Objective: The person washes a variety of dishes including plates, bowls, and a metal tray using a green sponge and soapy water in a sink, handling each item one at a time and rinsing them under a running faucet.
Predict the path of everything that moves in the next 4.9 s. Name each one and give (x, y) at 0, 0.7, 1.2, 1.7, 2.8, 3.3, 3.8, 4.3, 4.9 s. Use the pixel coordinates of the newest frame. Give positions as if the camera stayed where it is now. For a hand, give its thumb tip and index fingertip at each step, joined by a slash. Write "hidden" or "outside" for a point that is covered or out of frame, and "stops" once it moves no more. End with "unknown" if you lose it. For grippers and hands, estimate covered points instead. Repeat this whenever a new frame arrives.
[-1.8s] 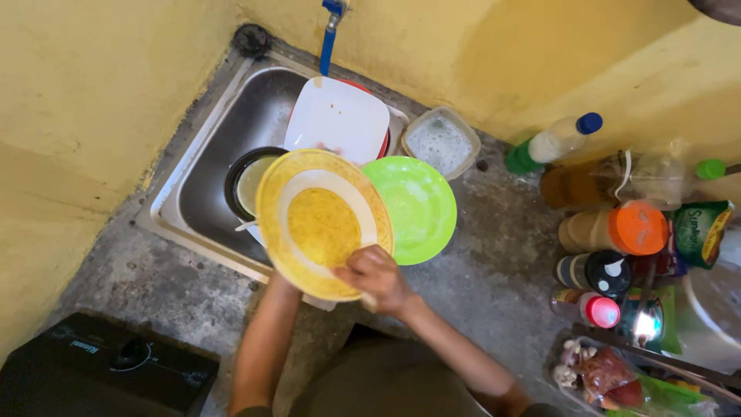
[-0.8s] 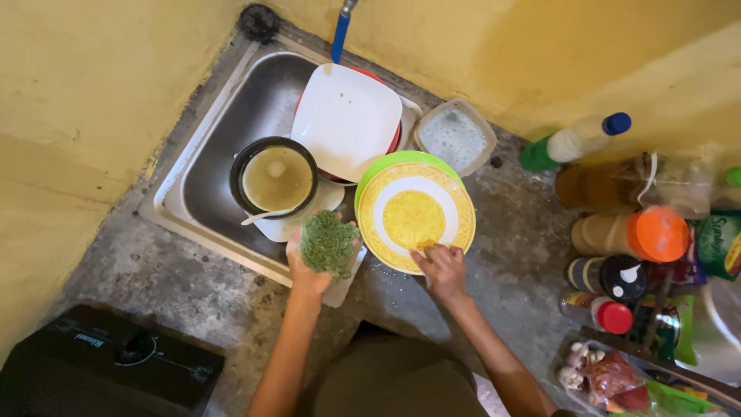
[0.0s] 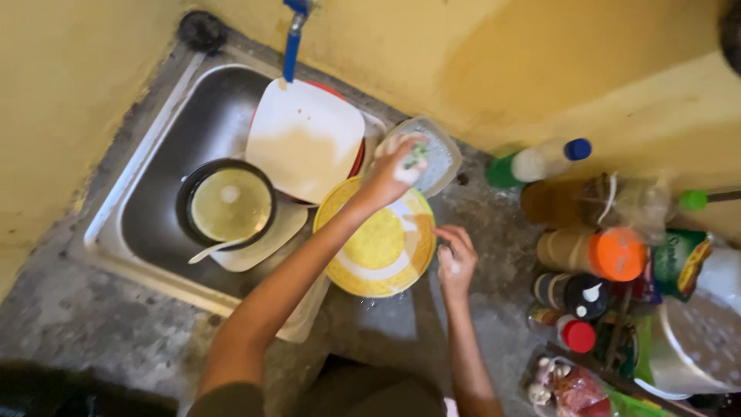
green mesh sponge: (413, 159) (422, 143) (272, 127) (247, 136) (339, 179) (374, 206) (374, 218) (369, 219) (334, 192)
white square plate: (304, 139) (304, 139) (304, 139) (304, 120) (295, 255) (303, 245) (342, 224) (338, 221) (359, 205)
left hand: (421, 166)/(422, 142) (426, 140)/(423, 121) (278, 121)/(262, 109) (249, 131)/(232, 118) (350, 172)/(335, 137) (384, 234)/(374, 198) (380, 243)/(388, 215) (389, 243)/(399, 210) (347, 203)/(340, 167)
right hand: (440, 250)/(435, 233) (456, 168)/(451, 165) (356, 113)/(354, 100) (352, 94)/(358, 91) (388, 262)/(371, 222) (397, 249)/(384, 202) (434, 241)/(422, 190) (427, 247)/(415, 197) (433, 248)/(428, 200)

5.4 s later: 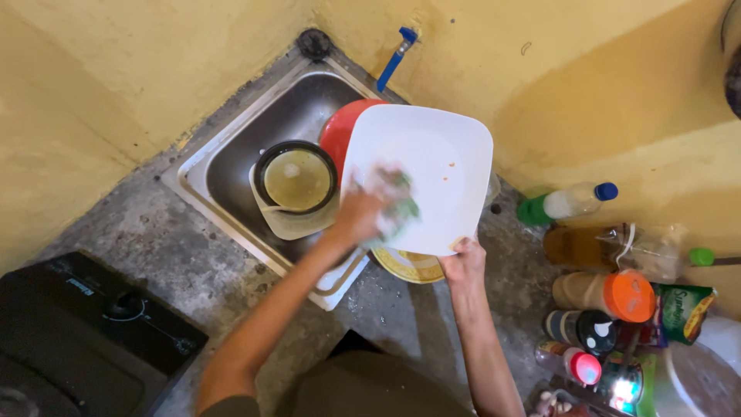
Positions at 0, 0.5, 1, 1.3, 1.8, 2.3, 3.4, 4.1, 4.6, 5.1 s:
green mesh sponge: (395, 204) (423, 231) (309, 178) (316, 174) (412, 162) hidden (325, 247) (305, 245) (297, 240) (300, 241)
white square plate: (417, 180) (400, 187) (377, 145) (393, 150) (370, 169) (352, 177) (419, 231) (409, 225) stops
red round plate: (340, 127) (340, 127) (340, 127) (340, 127) (340, 127) (340, 127) (340, 127) (340, 127) (359, 106) (354, 104)
left hand: (402, 221)/(409, 193) (426, 268)/(442, 215) (327, 166)/(321, 148) (336, 177)/(321, 165) (393, 147)/(390, 126) (390, 227)/(359, 184) (297, 232)/(323, 223) (276, 231)/(298, 217) (267, 227)/(290, 216) (270, 228)/(293, 216)
right hand: (460, 250)/(458, 210) (454, 231)/(452, 188) (450, 166)/(431, 154) (456, 186)/(436, 164) (412, 220)/(409, 204) (375, 238)/(374, 228) (410, 275)/(393, 264) (405, 136)/(412, 125) (401, 140)/(411, 131) (400, 121)/(398, 120)

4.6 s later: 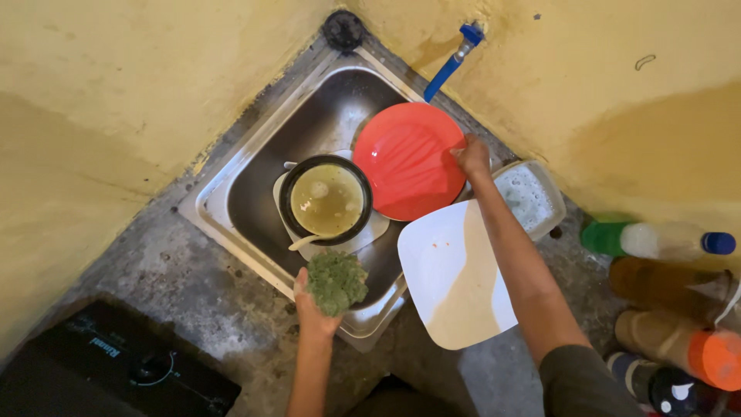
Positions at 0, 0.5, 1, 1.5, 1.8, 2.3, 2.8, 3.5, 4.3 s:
green mesh sponge: (336, 281) (339, 280) (341, 281) (456, 242) (441, 227) (416, 226) (491, 255) (486, 321) (408, 265)
red round plate: (410, 161) (408, 159) (442, 149) (422, 277) (415, 286) (430, 294) (427, 271) (471, 259) (466, 253)
left hand: (303, 268)/(328, 254) (306, 267)/(331, 252) (311, 264)/(330, 253) (472, 273)/(483, 231) (484, 276)/(494, 248) (459, 252)/(443, 229) (517, 285)/(512, 248) (470, 347)/(509, 318) (441, 286)/(422, 249)
right hand: (452, 150)/(464, 138) (452, 129)/(449, 128) (486, 155)/(480, 142) (484, 292)/(474, 258) (479, 302)/(472, 273) (492, 326)/(492, 267) (493, 302)/(490, 270) (535, 285)/(540, 249) (513, 275)/(504, 244)

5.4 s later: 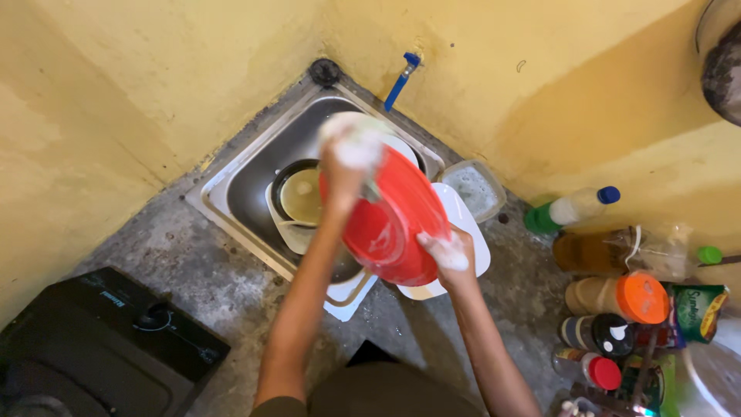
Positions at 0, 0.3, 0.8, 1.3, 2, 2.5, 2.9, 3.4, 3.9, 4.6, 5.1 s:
green mesh sponge: (359, 148) (347, 173) (328, 211) (311, 245) (314, 269) (304, 265) (288, 265) (289, 267) (290, 268) (342, 205) (395, 206)
red round plate: (388, 214) (366, 188) (342, 222) (420, 240) (420, 253) (426, 256) stops
white round plate: (394, 146) (394, 146) (394, 146) (394, 146) (394, 146) (394, 146) (330, 80) (325, 83) (344, 111) (354, 122) (393, 223)
left hand: (371, 150)/(365, 134) (350, 196)/(368, 189) (312, 177)/(328, 170) (280, 229)/(309, 214) (287, 256)/(310, 243) (280, 250)/(300, 240) (261, 254)/(282, 241) (264, 255)/(283, 242) (267, 255)/(283, 244) (337, 188)/(351, 181) (420, 213)/(420, 196)
right hand: (421, 237)/(420, 227) (390, 235)/(391, 231) (376, 274)/(376, 263) (429, 284)/(426, 273) (432, 308)/(423, 286) (400, 163)/(404, 155) (383, 152)/(391, 153) (389, 155)/(390, 141) (402, 158)/(408, 147) (410, 196)/(409, 165) (421, 247)/(420, 216)

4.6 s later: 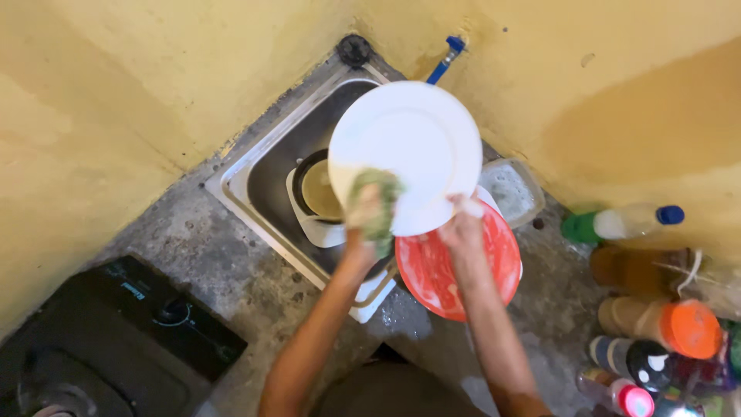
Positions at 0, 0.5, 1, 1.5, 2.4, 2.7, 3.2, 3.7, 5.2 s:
green mesh sponge: (375, 205) (431, 207) (383, 194) (458, 258) (404, 237) (415, 245) (422, 264) (420, 262) (448, 259)
white round plate: (405, 156) (434, 259) (452, 331) (439, 321) (455, 320) (452, 313) (442, 298) (437, 285) (480, 279)
left hand: (372, 187)/(386, 179) (458, 217)/(460, 198) (429, 212)/(408, 171) (483, 291)/(496, 259) (425, 259)/(429, 225) (440, 271)/(446, 239) (446, 293)/(456, 263) (443, 294)/(454, 265) (453, 293)/(466, 265)
right hand: (449, 198)/(450, 163) (457, 255)/(458, 220) (467, 293)/(460, 237) (476, 286)/(477, 231) (490, 285)/(485, 230) (485, 282)/(479, 231) (480, 278)/(474, 237) (476, 266)/(472, 237) (509, 259)/(499, 235)

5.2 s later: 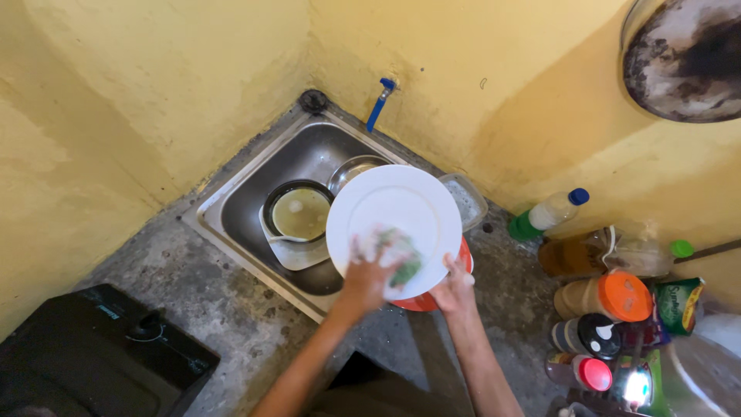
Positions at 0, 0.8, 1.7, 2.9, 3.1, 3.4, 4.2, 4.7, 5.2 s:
green mesh sponge: (394, 258) (418, 279) (408, 265) (351, 246) (391, 284) (317, 226) (296, 282) (285, 310) (288, 308)
white round plate: (394, 232) (401, 225) (387, 210) (357, 248) (350, 238) (352, 257) (336, 289) (421, 268) (411, 274)
left hand: (402, 289)/(409, 261) (420, 289)/(430, 262) (419, 263)/(404, 245) (365, 251)/(349, 217) (417, 294)/(416, 264) (338, 222)/(330, 197) (304, 256)/(316, 235) (254, 300)/(275, 271) (259, 295)/(278, 272)
right hand: (447, 254)/(438, 236) (452, 259)/(439, 230) (427, 248)/(417, 227) (384, 301)/(379, 295) (397, 299)/(393, 281) (386, 319)/(384, 312) (379, 336)/(347, 326) (438, 309)/(418, 296) (429, 232)/(426, 228)

